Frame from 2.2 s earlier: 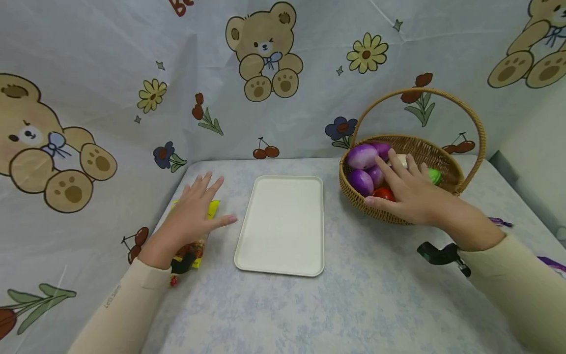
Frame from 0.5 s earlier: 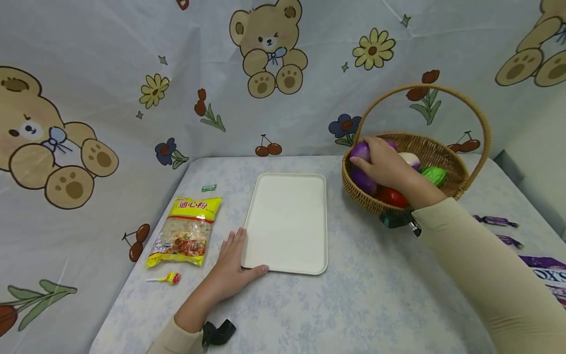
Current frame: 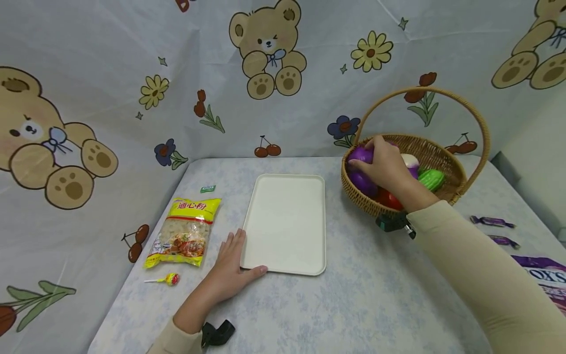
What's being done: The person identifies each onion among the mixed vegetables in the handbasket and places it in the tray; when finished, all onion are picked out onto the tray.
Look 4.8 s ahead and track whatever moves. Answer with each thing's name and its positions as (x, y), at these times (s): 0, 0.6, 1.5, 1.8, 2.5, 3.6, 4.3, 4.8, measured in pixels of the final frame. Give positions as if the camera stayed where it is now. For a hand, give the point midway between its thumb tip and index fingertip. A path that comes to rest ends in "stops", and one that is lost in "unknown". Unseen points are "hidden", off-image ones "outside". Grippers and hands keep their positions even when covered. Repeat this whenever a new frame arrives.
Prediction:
large purple onion: (361, 157) (363, 151) (322, 195) (316, 209) (308, 231) (310, 249) stops
right hand: (364, 155) (364, 145) (325, 192) (318, 209) (307, 232) (310, 253) (312, 243) (325, 220)

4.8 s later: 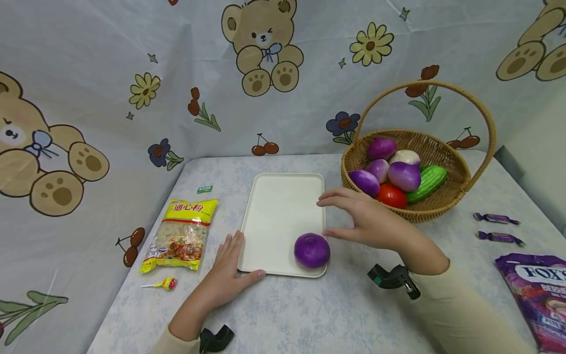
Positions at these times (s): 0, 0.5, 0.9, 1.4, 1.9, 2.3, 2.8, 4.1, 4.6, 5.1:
dark purple onion: (404, 176) (404, 176) (404, 176) (404, 176) (404, 176) (404, 176) (405, 176) (366, 165) (327, 182) (310, 209)
right hand: (325, 222) (373, 173) (398, 156) (401, 159) (403, 168) (405, 170) (407, 173) (368, 164) (329, 184) (310, 213)

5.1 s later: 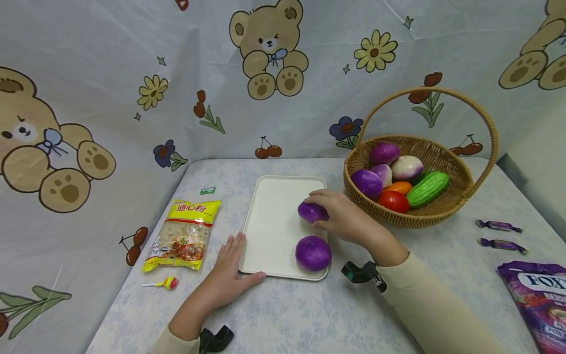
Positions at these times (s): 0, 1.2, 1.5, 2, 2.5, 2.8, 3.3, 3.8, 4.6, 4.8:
dark purple onion: (313, 211) (312, 221) stops
right hand: (313, 216) (313, 221) (317, 216) (345, 181) (372, 166) (375, 167) (367, 173) (367, 183) stops

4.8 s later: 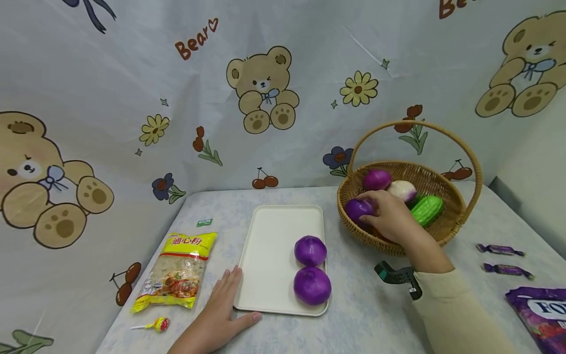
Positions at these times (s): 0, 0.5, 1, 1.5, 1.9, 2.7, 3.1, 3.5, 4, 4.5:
purple onion with pale underside: (359, 210) (364, 204) (365, 182) (312, 199) (303, 214) (286, 202) stops
right hand: (362, 210) (371, 199) (377, 179) (326, 196) (312, 211) (316, 219) (314, 215) (333, 192) (369, 159) (372, 161)

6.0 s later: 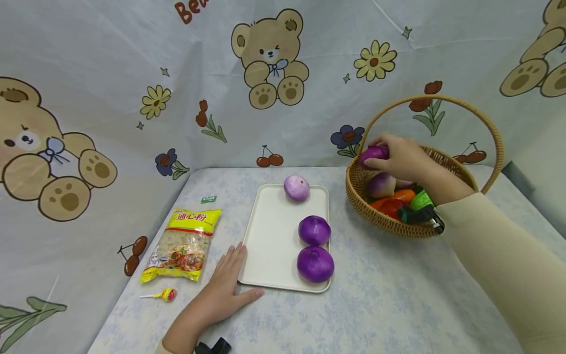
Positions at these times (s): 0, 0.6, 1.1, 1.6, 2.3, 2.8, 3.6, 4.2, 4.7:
magenta onion: (375, 156) (336, 179) (281, 231) (271, 255) (274, 258) (280, 263) stops
right hand: (372, 154) (333, 177) (277, 231) (267, 257) (271, 262) (276, 259) (326, 198) (368, 163) (374, 167)

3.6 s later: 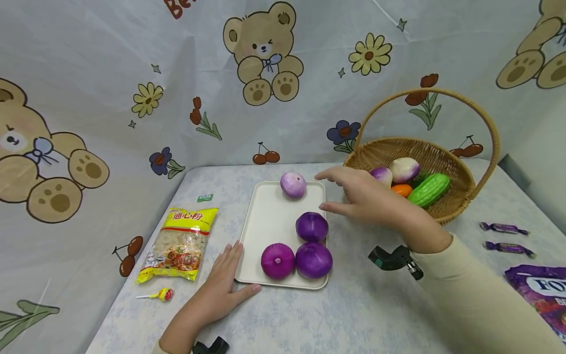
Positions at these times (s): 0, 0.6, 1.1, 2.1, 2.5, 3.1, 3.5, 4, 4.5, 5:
purple and white onion: (381, 176) (381, 176) (381, 176) (376, 179) (376, 170) (345, 165) (296, 197) (276, 228) (277, 231) (278, 232)
right hand: (322, 195) (364, 159) (370, 163) (373, 181) (374, 171) (345, 167) (296, 198) (272, 228) (273, 231) (289, 216)

